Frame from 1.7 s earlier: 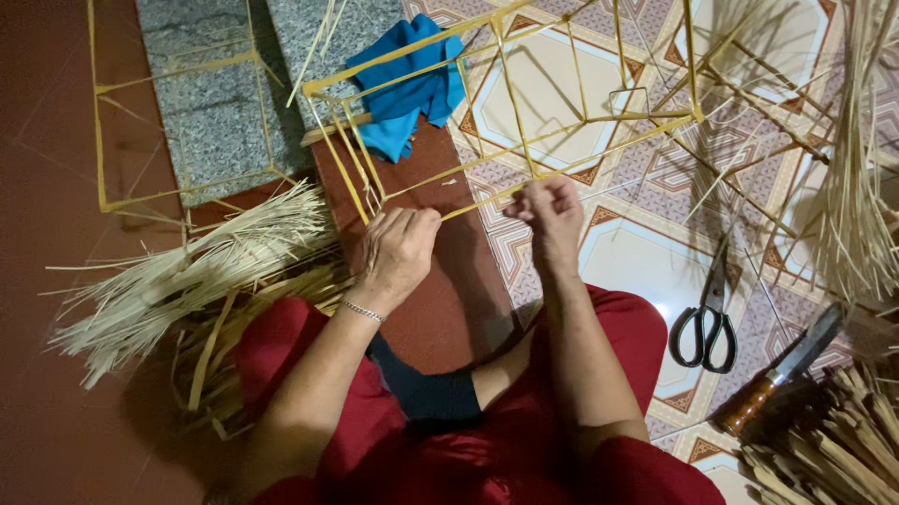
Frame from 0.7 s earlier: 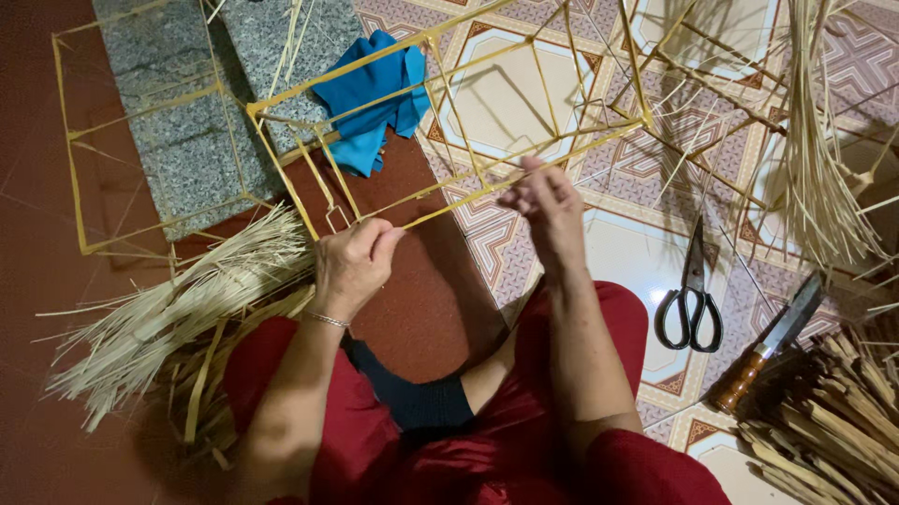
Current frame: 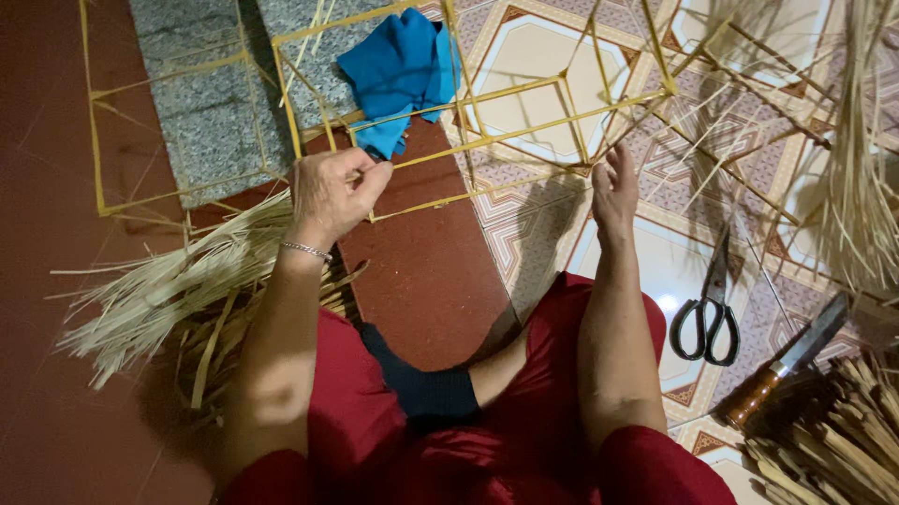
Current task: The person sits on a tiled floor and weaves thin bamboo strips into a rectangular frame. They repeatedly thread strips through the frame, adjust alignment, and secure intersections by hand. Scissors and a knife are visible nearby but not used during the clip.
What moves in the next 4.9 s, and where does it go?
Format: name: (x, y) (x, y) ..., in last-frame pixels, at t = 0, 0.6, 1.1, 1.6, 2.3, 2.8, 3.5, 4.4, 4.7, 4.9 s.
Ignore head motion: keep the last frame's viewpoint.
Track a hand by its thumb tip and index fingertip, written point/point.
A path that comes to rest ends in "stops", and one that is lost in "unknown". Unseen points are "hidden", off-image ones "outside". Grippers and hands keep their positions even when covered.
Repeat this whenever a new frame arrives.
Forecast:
house-shaped yellow bamboo frame: (471, 84) (490, 84) (521, 125) (485, 116) (498, 114) (502, 112) (509, 121) (511, 132) stops
left hand: (385, 162)/(372, 173) (300, 150)/(313, 139) (343, 163)/(348, 160) (352, 183)/(362, 169) (493, 183)/(491, 175) (506, 211)/(507, 215) (516, 143)/(525, 148) (463, 154)/(466, 149) (480, 162)/(475, 162) (486, 157)/(479, 166)
right hand: (598, 166)/(621, 143) (509, 185)/(523, 162) (515, 179)/(519, 184) (601, 169)/(581, 169) (672, 183)/(620, 170) (639, 178)/(626, 169) (636, 198)/(628, 187) (633, 209)/(626, 197) stops

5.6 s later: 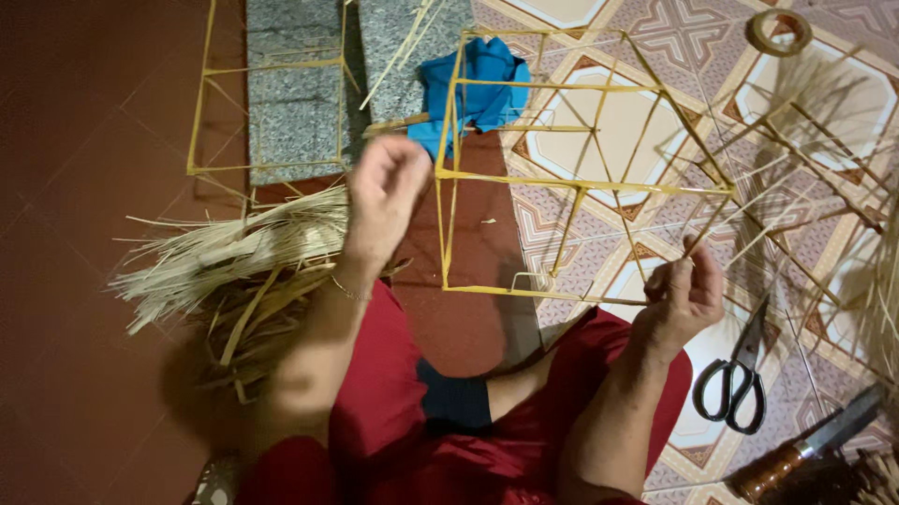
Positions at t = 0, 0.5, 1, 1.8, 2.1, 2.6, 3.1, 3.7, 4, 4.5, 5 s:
house-shaped yellow bamboo frame: (576, 171) (583, 169) (589, 158) (604, 117) (592, 106) (589, 111) (575, 115) (568, 100) (569, 92) (576, 94) (579, 95)
left hand: (424, 153)/(425, 149) (444, 219)/(456, 222) (450, 212)/(459, 232) (471, 206)/(466, 200) (470, 197)/(465, 170) (511, 212)/(502, 202) (505, 222)/(498, 222) (510, 211)/(506, 206) (523, 225)/(526, 203) (540, 213)/(554, 199) (533, 217)/(557, 203)
right hand: (685, 260)/(688, 245) (689, 257)/(696, 248) (699, 253)/(709, 243) (669, 242)/(724, 230) (549, 227)/(558, 216) (530, 220)/(544, 217) (542, 232)/(556, 218) (575, 224)/(566, 207) (584, 215)/(584, 197) (633, 209)/(640, 193) (676, 213)/(686, 199)

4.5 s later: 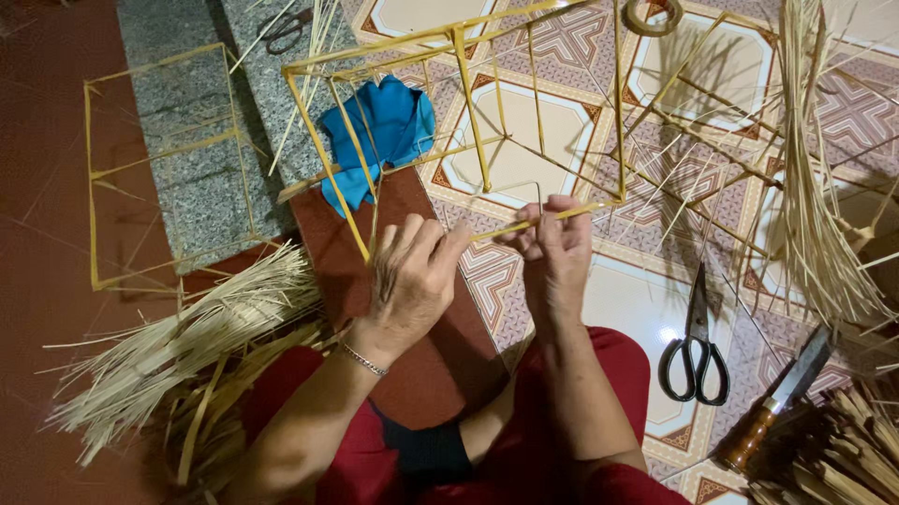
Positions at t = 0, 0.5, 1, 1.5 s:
house-shaped yellow bamboo frame: (464, 126) (466, 127) (470, 127) (498, 136)
left hand: (457, 242)/(466, 226) (451, 248)/(468, 231) (441, 255)/(430, 245) (399, 232)/(397, 215)
right hand: (544, 218)/(548, 201) (583, 213)/(590, 198) (593, 213)/(597, 193) (605, 207)/(596, 219)

